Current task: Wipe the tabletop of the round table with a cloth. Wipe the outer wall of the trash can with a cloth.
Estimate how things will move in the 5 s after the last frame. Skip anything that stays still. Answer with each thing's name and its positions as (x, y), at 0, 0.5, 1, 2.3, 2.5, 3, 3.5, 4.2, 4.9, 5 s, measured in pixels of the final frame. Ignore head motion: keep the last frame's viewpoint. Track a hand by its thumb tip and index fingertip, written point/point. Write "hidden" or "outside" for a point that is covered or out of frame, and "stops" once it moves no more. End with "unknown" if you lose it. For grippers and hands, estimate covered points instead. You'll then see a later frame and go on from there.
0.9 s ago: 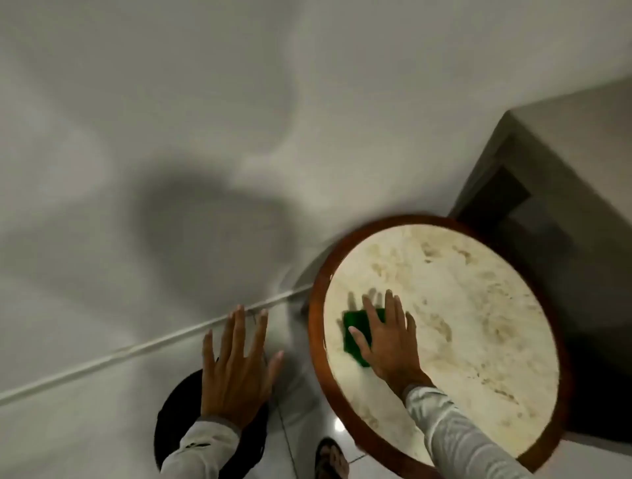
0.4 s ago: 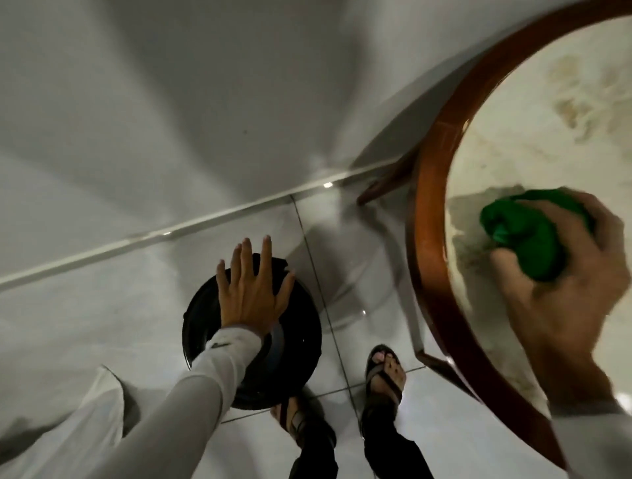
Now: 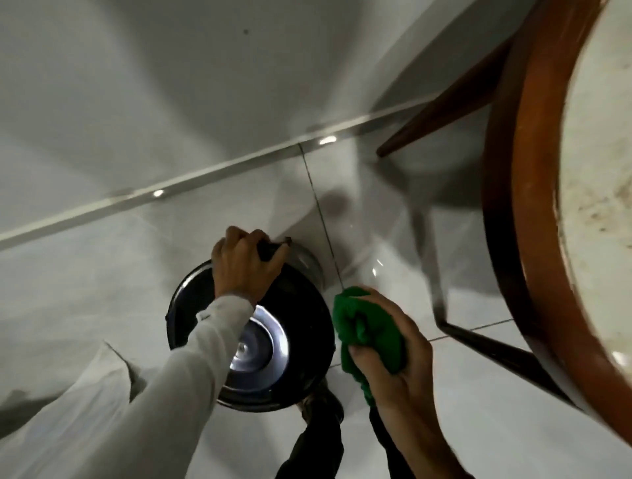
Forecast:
green cloth: (367, 331) (285, 343) (305, 312) (316, 280) (313, 319) (324, 311) (315, 313) (318, 329) (340, 324) (355, 306)
dark trash can with black lid: (253, 324) (213, 392) (251, 326) (271, 359) (275, 361) (287, 366) (281, 377) (276, 369) (292, 387) (294, 392)
left hand: (287, 246)/(266, 249) (182, 368)/(183, 371) (228, 325)/(228, 325) (254, 324)/(223, 290) (270, 329)/(239, 293) (253, 347)/(266, 342) (220, 360)/(221, 365) (182, 374)/(195, 380) (251, 372)/(249, 374) (274, 378)/(268, 380)
right hand: (350, 352)/(347, 302) (272, 352)/(262, 327) (301, 332)/(288, 299) (304, 285)/(299, 271) (305, 321)/(295, 305) (319, 313)/(312, 296) (311, 319)/(310, 297) (313, 336)/(306, 315) (334, 326)/(332, 306) (347, 303)/(351, 286)

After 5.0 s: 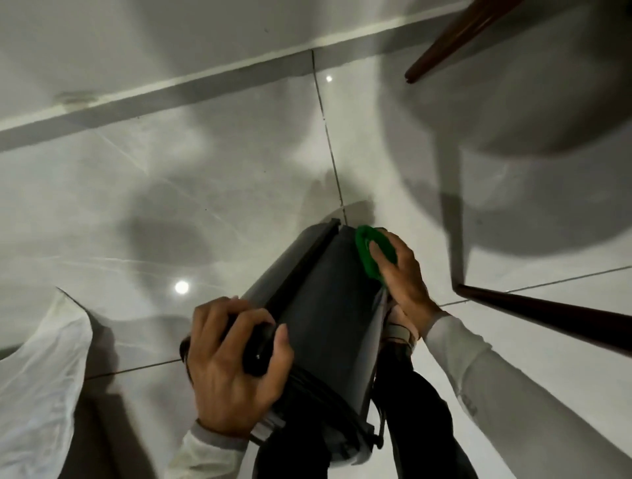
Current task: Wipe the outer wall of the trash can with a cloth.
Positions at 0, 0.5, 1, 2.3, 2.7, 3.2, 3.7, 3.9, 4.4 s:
green cloth: (374, 252) (401, 275) (339, 311) (338, 322) (340, 342) (317, 287) (376, 300) (380, 290) (427, 162)
dark trash can with black lid: (304, 341) (302, 353) (296, 376) (302, 374) (305, 378) (301, 385) (316, 376) (320, 371) (313, 302)
left hand: (277, 322)/(266, 326) (336, 383)/(329, 374) (256, 341)/(216, 301) (247, 318)/(241, 351) (232, 331)/(216, 291) (227, 354)/(180, 312) (238, 328)/(240, 323) (238, 315)/(250, 344) (201, 236)/(224, 282)
right hand: (366, 246)/(370, 229) (388, 275)/(395, 258) (327, 321)/(317, 302) (332, 315)/(318, 302) (335, 348)/(315, 332) (305, 284)/(297, 277) (368, 301)/(360, 282) (371, 291)/(369, 275) (454, 132)/(416, 130)

